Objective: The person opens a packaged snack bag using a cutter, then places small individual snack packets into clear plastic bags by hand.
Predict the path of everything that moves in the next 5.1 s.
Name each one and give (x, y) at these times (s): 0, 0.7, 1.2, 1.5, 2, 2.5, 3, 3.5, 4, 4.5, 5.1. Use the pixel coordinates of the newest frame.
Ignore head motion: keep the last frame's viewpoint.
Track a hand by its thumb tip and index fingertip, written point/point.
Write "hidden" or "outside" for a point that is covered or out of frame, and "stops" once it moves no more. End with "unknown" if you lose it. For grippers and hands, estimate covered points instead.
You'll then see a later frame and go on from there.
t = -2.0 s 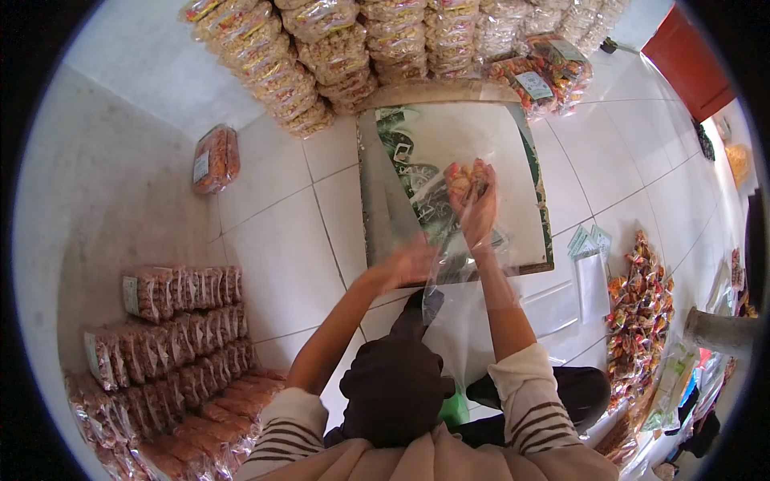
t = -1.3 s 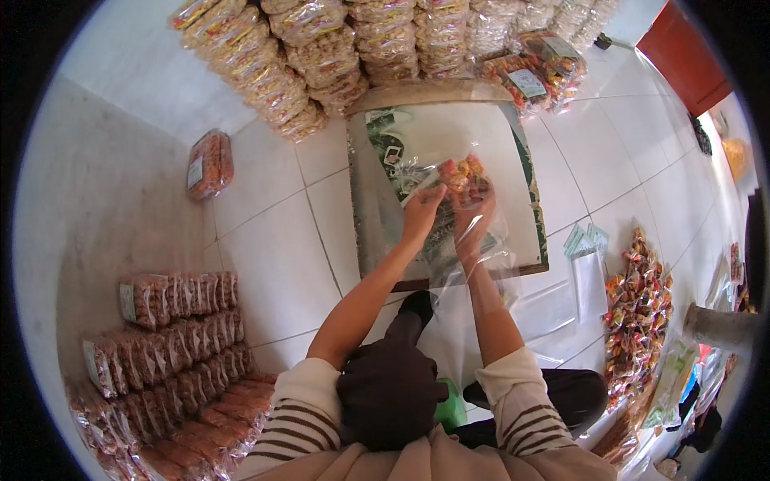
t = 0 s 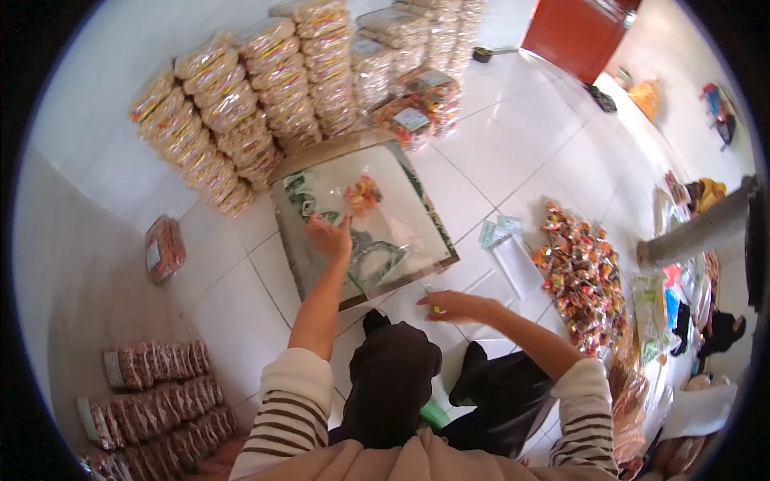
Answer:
bunch of small colorful snack packets: hidden (558, 355) (549, 343) (553, 328) (548, 324) (545, 323) (557, 310) (538, 287) (559, 285) (585, 246) (464, 226)
left hand: (346, 214)/(317, 214) (561, 310)/(568, 301) (548, 345)/(546, 334) (557, 332)/(554, 318) (553, 322)/(550, 319) (554, 322)/(549, 310) (566, 308)/(560, 295) (548, 290)/(540, 274) (558, 294)/(564, 266) (588, 246)/(573, 224) (452, 204)/(445, 190)
right hand: (428, 322)/(419, 304) (578, 368)/(577, 364) (544, 352)/(558, 341) (567, 348)/(580, 340) (562, 341)/(574, 336) (554, 349)/(569, 338) (569, 336)/(573, 332) (540, 307)/(537, 319) (564, 287)/(565, 295) (571, 267)/(605, 239) (461, 251)/(493, 199)

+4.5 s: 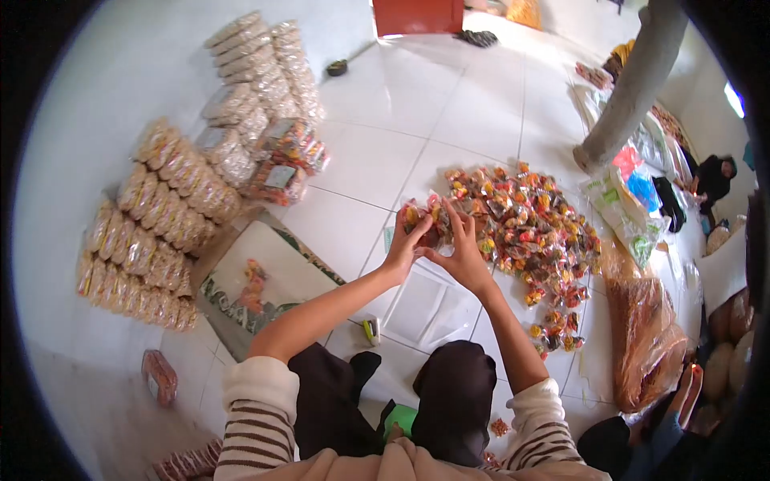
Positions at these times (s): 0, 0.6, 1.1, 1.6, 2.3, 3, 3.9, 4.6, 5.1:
clear plastic bag: (253, 291) (253, 291) (253, 291) (253, 291) (273, 299) (271, 302) (279, 291) (277, 298) (275, 300)
bunch of small colorful snack packets: (427, 222) (254, 292) (241, 302) (235, 314) (343, 325) (316, 348) (250, 312) (254, 313) (252, 318)
left hand: (432, 220)/(417, 202) (240, 279)/(249, 262) (239, 291)/(252, 276) (232, 312)/(226, 287) (307, 349)/(289, 341) (277, 338)/(275, 339) (237, 309)/(239, 305) (222, 317)/(224, 318) (240, 316)/(231, 315)
right hand: (425, 252)/(449, 200) (272, 309)/(260, 258) (255, 328)/(244, 273) (248, 331)/(234, 289) (334, 336)/(357, 312) (312, 360)/(333, 336) (263, 320)/(266, 310) (262, 323)/(255, 301) (258, 334)/(254, 306)

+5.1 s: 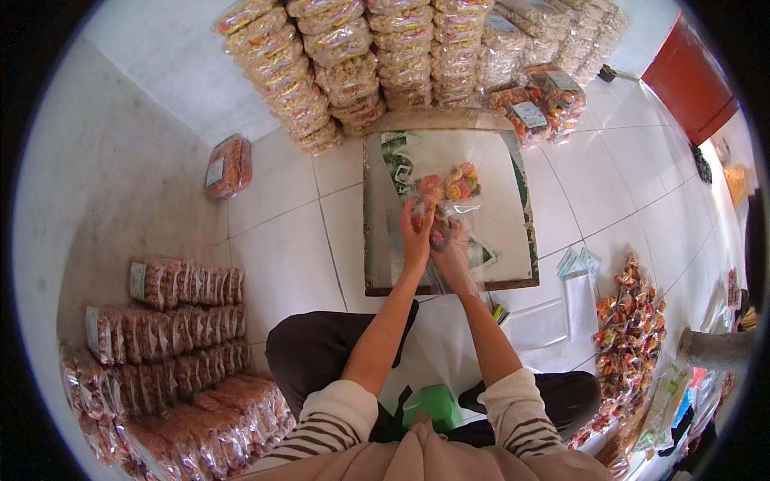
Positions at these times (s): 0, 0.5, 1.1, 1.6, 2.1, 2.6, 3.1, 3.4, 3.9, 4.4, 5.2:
clear plastic bag: (450, 216) (446, 211) (450, 208) (450, 208) (451, 213) (453, 214) (451, 214) (450, 210) (451, 209) (448, 209) (454, 236)
bunch of small colorful snack packets: (438, 225) (436, 207) (438, 204) (441, 201) hidden hidden hidden hidden hidden hidden hidden
left hand: (430, 213)/(411, 199) (421, 206)/(418, 196) (421, 179)/(424, 172) (424, 184)/(419, 172) (429, 194)/(418, 177) (425, 195)/(421, 181) (418, 193)/(415, 179) (426, 201)/(409, 182) (416, 193)/(401, 181) (412, 196)/(400, 182) (434, 218)/(434, 199)
right hand: (427, 244)/(450, 216) (429, 217)/(436, 200) (428, 206)/(434, 193) (427, 211)/(442, 185) (431, 225)/(450, 194) (441, 227)/(442, 211) (427, 234)/(443, 198) (426, 209)/(438, 188) (434, 219)/(443, 195) (430, 209)/(429, 194) (438, 243)/(440, 218)

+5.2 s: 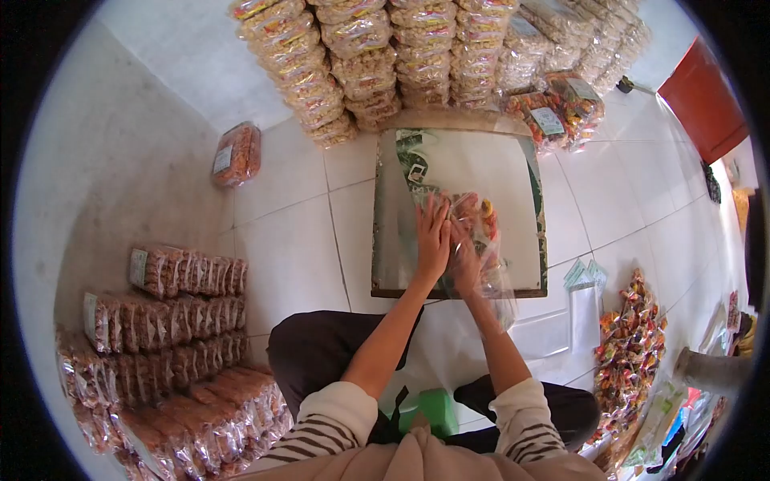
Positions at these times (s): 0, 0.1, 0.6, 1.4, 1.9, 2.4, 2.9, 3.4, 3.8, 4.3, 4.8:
clear plastic bag: (467, 243) (467, 243) (479, 236) (476, 226) (471, 222) (474, 224) (476, 221) (477, 223) (483, 225) (485, 224) (486, 231)
left hand: (447, 223)/(448, 203) (452, 222)/(454, 204) (456, 216)/(456, 201) (470, 172)/(465, 166) (475, 177)/(470, 169) (478, 175)/(471, 168) (479, 176)/(473, 167) (480, 172)/(478, 174) (486, 174)/(478, 176) (487, 174)/(481, 171) (493, 199)/(501, 183)
right hand: (449, 248)/(454, 223) (451, 240)/(455, 217) (484, 277)/(495, 256) (473, 237)/(492, 228) (476, 224)/(485, 204) (468, 219)/(481, 206) (473, 221)/(487, 202) (473, 208)/(495, 199) (472, 218)/(498, 198) (472, 216)/(500, 195) (485, 233)/(501, 211)

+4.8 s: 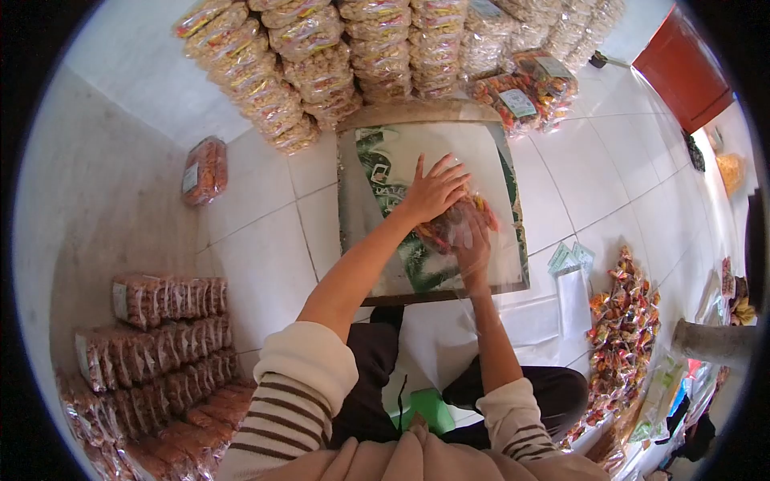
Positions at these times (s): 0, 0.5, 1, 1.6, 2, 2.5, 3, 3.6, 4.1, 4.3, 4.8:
clear plastic bag: (457, 228) (463, 229) (469, 231) (460, 229) (458, 238) (456, 228) (453, 228) (458, 228) (459, 228) (461, 228) (447, 240)
left hand: (462, 193)/(469, 175) (461, 194)/(470, 178) (469, 195)/(474, 179) (491, 215)/(486, 215) (491, 189)/(491, 181) (455, 176)/(459, 157) (458, 183)/(453, 166) (459, 177)/(450, 176) (468, 176)/(467, 165) (459, 174)/(454, 160) (421, 219)/(403, 213)
right hand: (456, 231)/(471, 206) (487, 259)/(502, 242) (494, 261)/(511, 247) (471, 232)/(480, 215) (462, 236)/(476, 216) (452, 216)/(477, 198) (466, 215)/(481, 204) (466, 207)/(486, 191) (472, 210)/(481, 193) (477, 220)/(488, 202) (458, 308)/(481, 267)

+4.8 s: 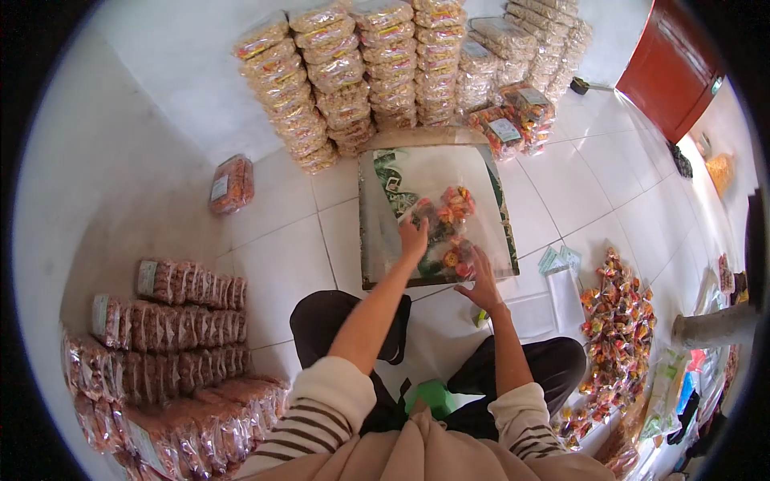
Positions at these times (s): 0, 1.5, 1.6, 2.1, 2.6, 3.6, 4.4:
left hand: (426, 217)/(411, 215) (432, 233)/(423, 234) (426, 225)/(415, 223) (422, 202)/(413, 195) (420, 201)/(409, 192) (422, 221)/(427, 223) (426, 210)/(411, 214)
right hand: (458, 284)/(474, 246) (444, 239)/(458, 225) (445, 239)/(460, 225) (444, 244)/(439, 230) (437, 236)/(435, 218) (435, 226)/(435, 214) (454, 257)/(460, 241)

